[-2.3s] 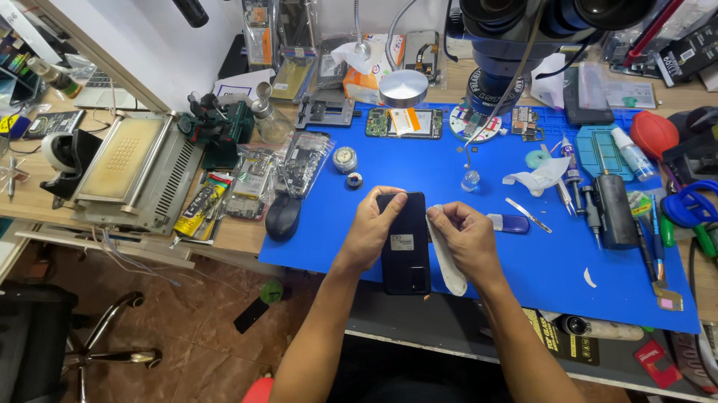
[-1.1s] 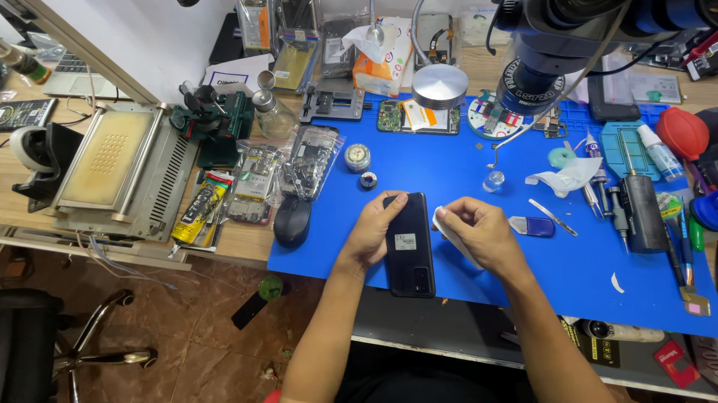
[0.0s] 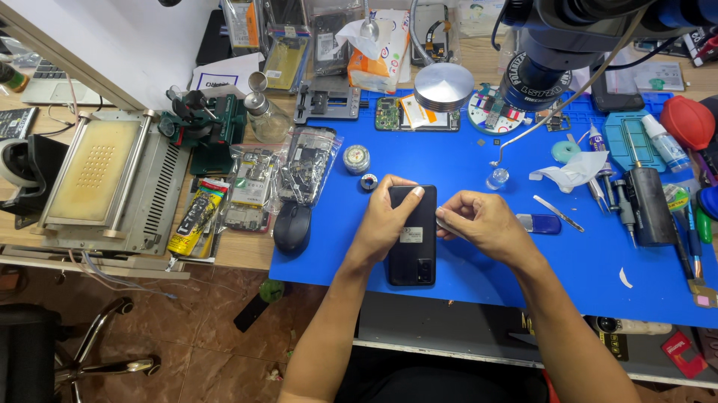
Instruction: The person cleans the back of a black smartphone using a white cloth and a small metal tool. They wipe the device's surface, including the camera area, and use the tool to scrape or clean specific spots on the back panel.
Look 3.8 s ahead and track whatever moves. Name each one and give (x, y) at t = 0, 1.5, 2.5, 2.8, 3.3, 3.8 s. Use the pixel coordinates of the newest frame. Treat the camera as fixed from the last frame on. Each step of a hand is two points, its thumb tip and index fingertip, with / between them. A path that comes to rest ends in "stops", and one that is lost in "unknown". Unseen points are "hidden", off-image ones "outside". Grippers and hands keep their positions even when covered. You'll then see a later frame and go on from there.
thin flat silvery-white pry tool: (451, 228) (455, 223) (449, 213) (451, 227) (447, 238) (451, 221)
left hand: (421, 188)/(417, 186) (427, 195)/(430, 186) (439, 202)/(443, 193) (432, 207)/(419, 181) (434, 235)/(407, 187) (442, 246)/(418, 194)
right hand: (438, 214)/(437, 218) (443, 195)/(441, 196) (457, 191)/(456, 202) (442, 198)/(442, 207) (446, 194)/(453, 212) (440, 181)/(449, 199)

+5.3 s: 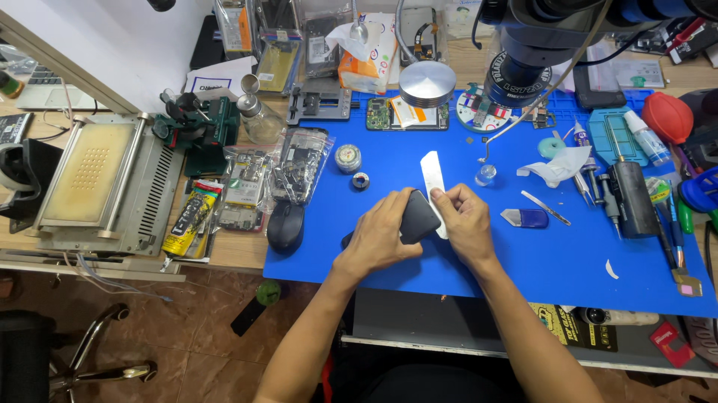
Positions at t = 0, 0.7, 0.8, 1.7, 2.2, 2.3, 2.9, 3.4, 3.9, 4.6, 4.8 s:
black smartphone: (393, 226) (394, 230) (395, 231) (380, 236) (379, 236) (379, 236) (380, 236) (376, 233) stops
thin flat silvery-white pry tool: (434, 193) (435, 192) (439, 194) (435, 203) (433, 196) (434, 195) (433, 191) (429, 231) (435, 248) (454, 269) (452, 272)
left hand: (420, 245)/(414, 190) (417, 250)/(417, 195) (415, 253)/(420, 198) (420, 235)/(412, 206) (426, 226)/(411, 206) (426, 225)/(412, 206) (421, 226)/(410, 207) (415, 231)/(407, 200) (416, 238)/(409, 198) (421, 231)/(410, 194) (421, 231)/(410, 194)
right hand: (437, 190)/(439, 204) (439, 211)/(441, 227) (439, 216)/(444, 237) (435, 229)/(437, 251) (432, 224)/(437, 245) (432, 222)/(437, 243) (429, 217)/(437, 244) (428, 259)/(441, 285) (429, 209)/(433, 218) (435, 228)/(438, 244) (432, 230)/(436, 245)

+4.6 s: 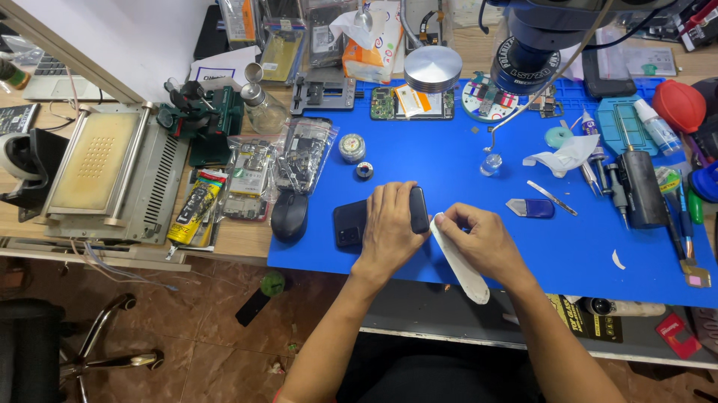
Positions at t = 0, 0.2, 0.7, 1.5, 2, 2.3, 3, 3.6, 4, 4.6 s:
black smartphone: (380, 218) (381, 219) (386, 222) (387, 223) (389, 224) (388, 225) (389, 226) (391, 223) (391, 224) (397, 229)
thin flat silvery-white pry tool: (459, 260) (457, 263) (457, 254) (450, 252) (449, 248) (450, 247) (449, 245) (455, 257) (465, 275) (482, 258)
left hand: (426, 221)/(414, 183) (426, 222)/(414, 184) (435, 229)/(425, 195) (430, 224)/(424, 198) (433, 228)/(427, 200) (433, 228)/(429, 200) (434, 231)/(430, 202) (434, 226)/(433, 200) (438, 225)/(436, 199) (439, 247)/(447, 200)
right hand: (440, 218)/(442, 234) (436, 219)/(441, 236) (443, 211)/(445, 232) (442, 205)/(448, 233) (442, 205)/(448, 230) (444, 205)/(449, 230) (441, 203)/(448, 227) (442, 216)/(452, 240) (445, 222)/(455, 245) (447, 215)/(451, 243)

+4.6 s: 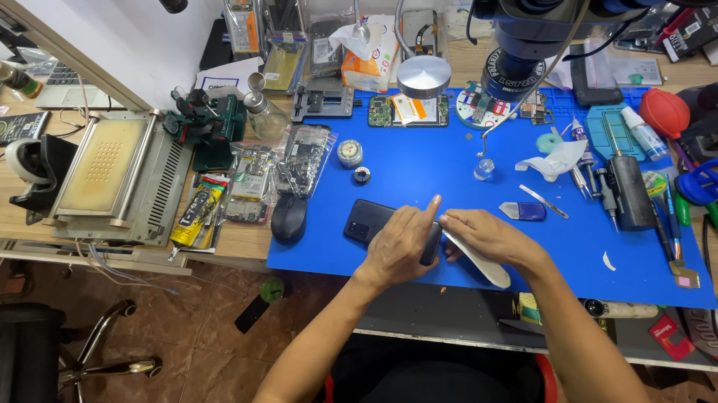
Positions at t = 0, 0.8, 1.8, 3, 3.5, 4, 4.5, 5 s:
black smartphone: (393, 231) (414, 217) (397, 205) (401, 211) (402, 211) (403, 211) (409, 221) (412, 222)
thin flat silvery-white pry tool: (476, 259) (481, 284) (472, 272) (470, 274) (458, 276) (457, 274) (453, 265) (453, 267)
left hand: (434, 249)/(440, 202) (395, 240)/(394, 225) (352, 167)/(383, 150) (362, 169)/(393, 155) (367, 169)/(397, 157) (367, 169)/(399, 158) (377, 173)/(411, 164) (381, 172)/(415, 165)
right hand: (441, 217)/(446, 245) (455, 229)/(451, 240) (439, 228)/(444, 238) (443, 238)/(448, 253) (441, 232)/(443, 256) (440, 230)/(443, 255) (435, 224)/(438, 251) (442, 223)/(446, 246)

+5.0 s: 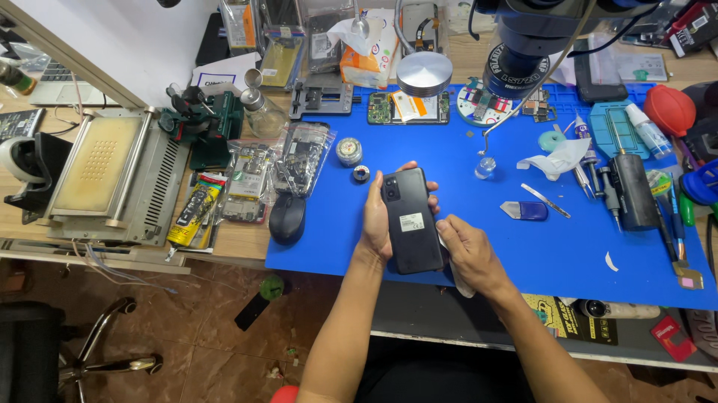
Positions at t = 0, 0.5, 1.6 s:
black smartphone: (412, 221) (406, 216) (395, 209)
thin flat silvery-white pry tool: (453, 266) (457, 273) (438, 268)
left hand: (380, 170)/(415, 163) (371, 169)/(404, 159) (351, 173)/(378, 156)
right hand: (443, 222)/(446, 245) (437, 232)/(441, 259) (447, 228)/(451, 248)

